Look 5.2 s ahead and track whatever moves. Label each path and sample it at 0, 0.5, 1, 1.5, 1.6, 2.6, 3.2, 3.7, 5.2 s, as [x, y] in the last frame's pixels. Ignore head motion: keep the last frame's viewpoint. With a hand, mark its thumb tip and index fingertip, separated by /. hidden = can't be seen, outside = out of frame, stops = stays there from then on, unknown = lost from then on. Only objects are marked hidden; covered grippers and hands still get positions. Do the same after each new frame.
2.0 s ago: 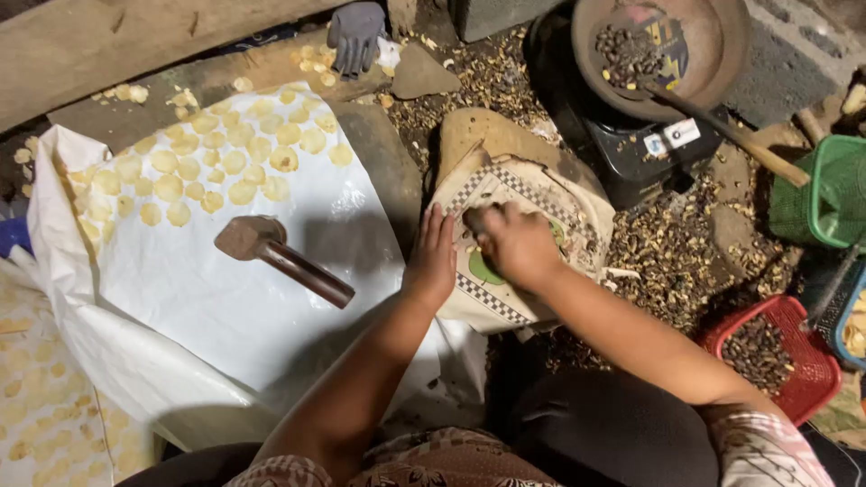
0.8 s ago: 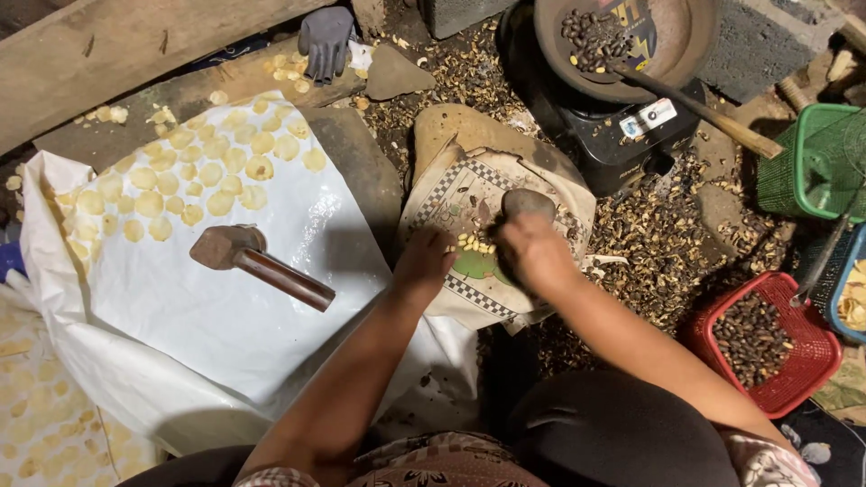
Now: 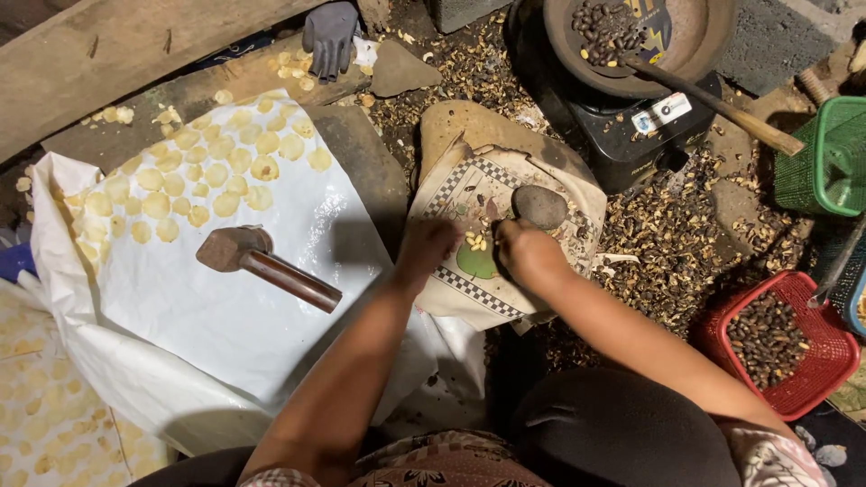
metal hammer with block head: [258, 262] [258, 262] [258, 262] [258, 262] [258, 262] [258, 262] [260, 254] [296, 230] [193, 212]
handful of peeled yellow kernels: [475, 241] [478, 246] [446, 250] [457, 242] [451, 246] [337, 190] hidden hidden hidden
left hand: [458, 230]/[455, 245] [470, 249]/[471, 245] [447, 223]/[454, 231] [454, 225]/[469, 219] [453, 225]/[466, 226] [332, 151]/[372, 138] [224, 240]/[228, 233] [236, 229]/[221, 229] [223, 249]/[210, 247]
right hand: [503, 249]/[503, 238] [519, 232]/[521, 229] [492, 243]/[488, 237] [473, 256]/[473, 241] [485, 238]/[486, 230] [470, 176]/[466, 159] [266, 274]/[290, 252] [299, 248]/[328, 228] [199, 233]/[233, 214]

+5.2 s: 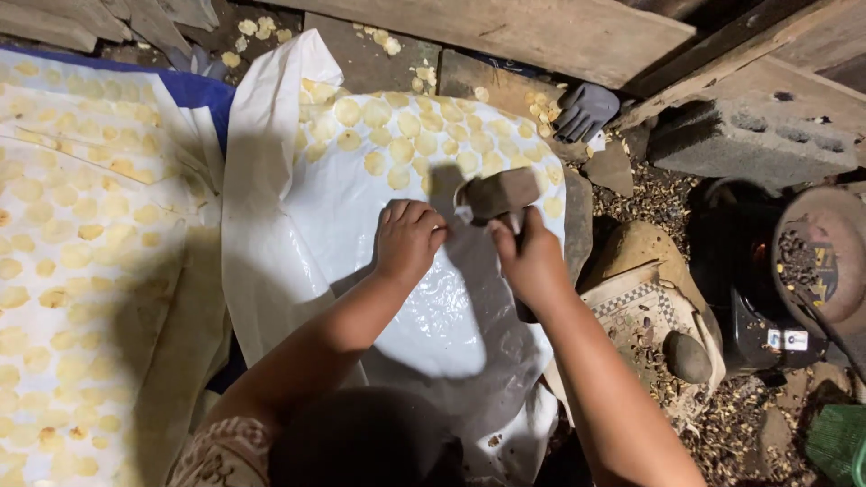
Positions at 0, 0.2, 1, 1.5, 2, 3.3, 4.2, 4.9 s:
metal hammer with block head: [510, 214] [538, 229] [482, 214] [533, 182] [472, 189] [454, 225] [443, 205] [427, 219]
left hand: [445, 232]/[441, 225] [436, 225]/[435, 219] [414, 226]/[412, 221] [429, 209]/[431, 201] [408, 228]/[410, 221] [397, 222]/[395, 217] [381, 225]/[384, 218] [376, 216]/[370, 191]
right hand: [490, 228]/[515, 229] [516, 244]/[527, 229] [469, 225]/[492, 222] [499, 192]/[532, 210] [462, 200]/[482, 200] [443, 237]/[469, 233] [434, 220]/[461, 211] [421, 233]/[446, 226]

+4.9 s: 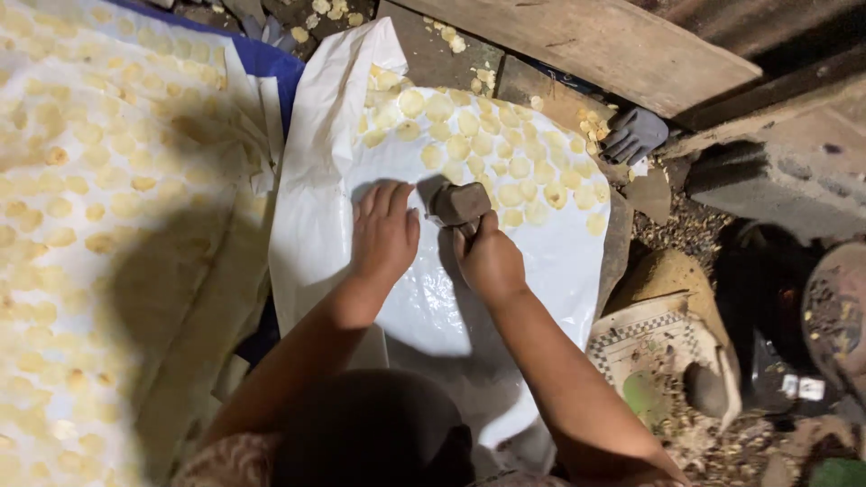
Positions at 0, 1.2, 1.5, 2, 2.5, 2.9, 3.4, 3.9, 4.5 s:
metal hammer with block head: [467, 222] [452, 197] [518, 195] [472, 251] [473, 248] [548, 214] [442, 227] [564, 171] [451, 182]
left hand: [413, 212]/[411, 185] [421, 231]/[413, 196] [434, 232]/[444, 227] [384, 242]/[377, 218] [406, 231]/[411, 226] [419, 223]/[408, 222] [383, 238]/[386, 230] [412, 192]/[406, 152] [375, 210]/[381, 182]
right hand: [457, 235]/[483, 230] [443, 212]/[468, 206] [499, 210]/[519, 218] [464, 266]/[490, 258] [461, 264]/[486, 261] [515, 231]/[529, 263] [439, 245]/[462, 232] [513, 184]/[521, 197] [438, 203]/[466, 195]

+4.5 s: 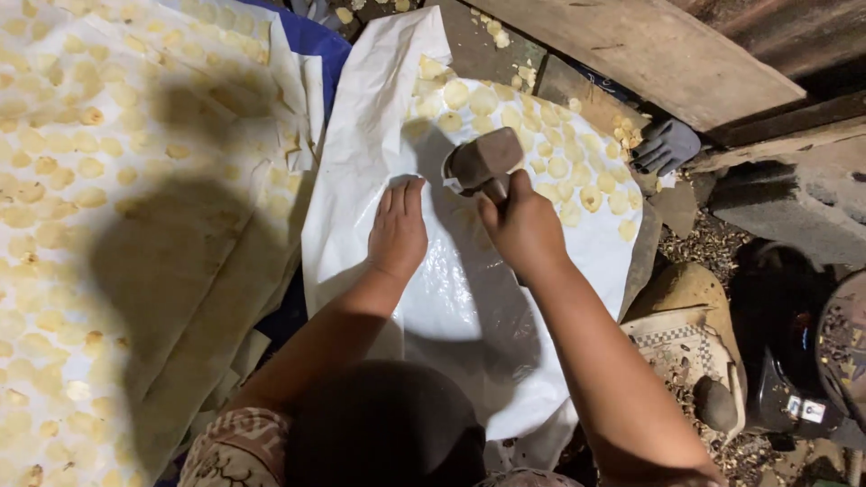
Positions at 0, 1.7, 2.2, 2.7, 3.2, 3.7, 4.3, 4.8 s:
metal hammer with block head: [494, 181] [540, 281] stops
handful of dark roasted nuts: hidden hidden hidden hidden hidden hidden [842, 357] [793, 381]
left hand: [414, 204]/[424, 176] outside unknown
right hand: [481, 203]/[511, 197] [668, 472]/[671, 453] outside outside outside [846, 343]/outside [861, 345]/[853, 344] [736, 425]/[757, 405]

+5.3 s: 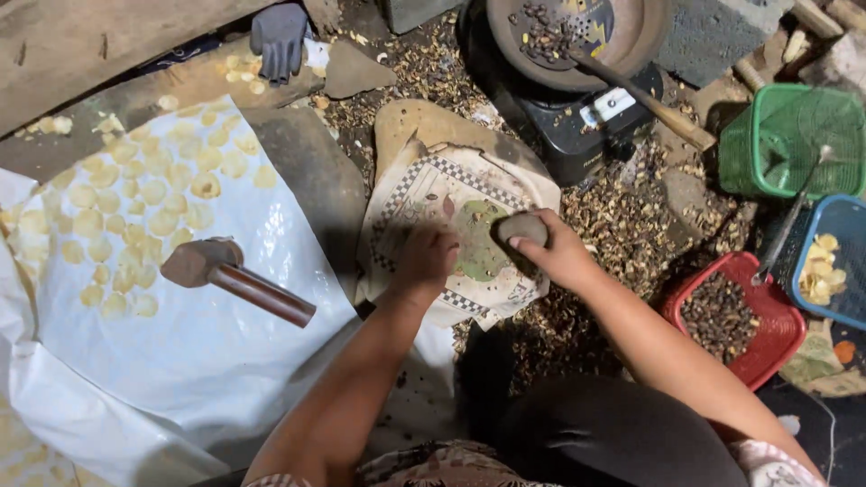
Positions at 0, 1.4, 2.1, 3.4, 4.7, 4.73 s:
round grey stone: [522, 231] [475, 232] [485, 249] [463, 226] [450, 238] [453, 239]
left hand: [462, 250]/[455, 240] [438, 247]/[440, 236] [453, 243]/[447, 235] [425, 243]/[424, 232] [424, 239]/[415, 218] [427, 240]/[414, 215]
right hand: [514, 237]/[530, 213] [471, 256]/[470, 224] [482, 263]/[476, 231] [463, 246]/[457, 214] [450, 257]/[443, 223] [450, 259]/[444, 227]

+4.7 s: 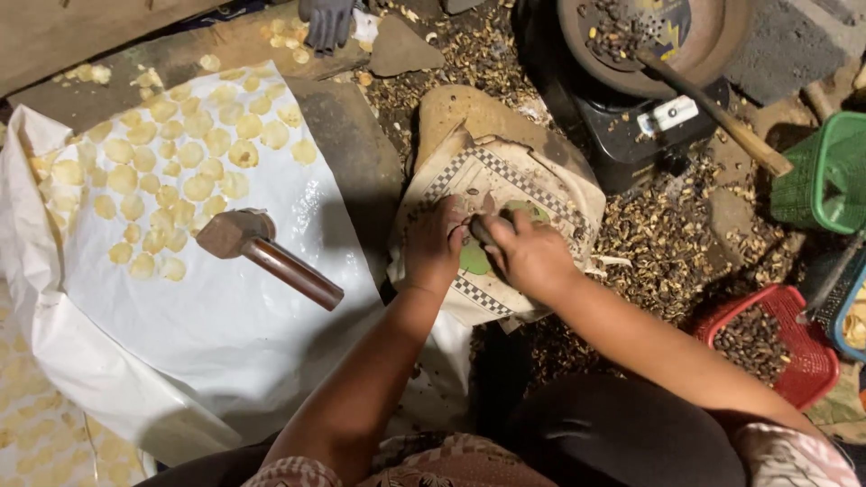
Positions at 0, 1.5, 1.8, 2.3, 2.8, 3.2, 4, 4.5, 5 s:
round grey stone: [487, 230] [493, 225] [500, 211] [491, 210] [509, 210] [517, 203] [506, 204] [484, 238] [549, 184]
left hand: [464, 228]/[455, 200] [471, 241]/[475, 225] [482, 228]/[465, 217] [473, 235]/[467, 219] [475, 217]/[474, 197] [489, 240]/[473, 205] [492, 277]/[467, 218] [487, 285]/[455, 228] [483, 285]/[458, 221]
right hand: [489, 249]/[486, 216] [499, 244]/[496, 208] [505, 232]/[506, 194] [495, 228]/[494, 196] [511, 227]/[516, 196] [518, 223]/[524, 187] [511, 227]/[509, 197] [498, 257]/[490, 231] [546, 219]/[540, 182]

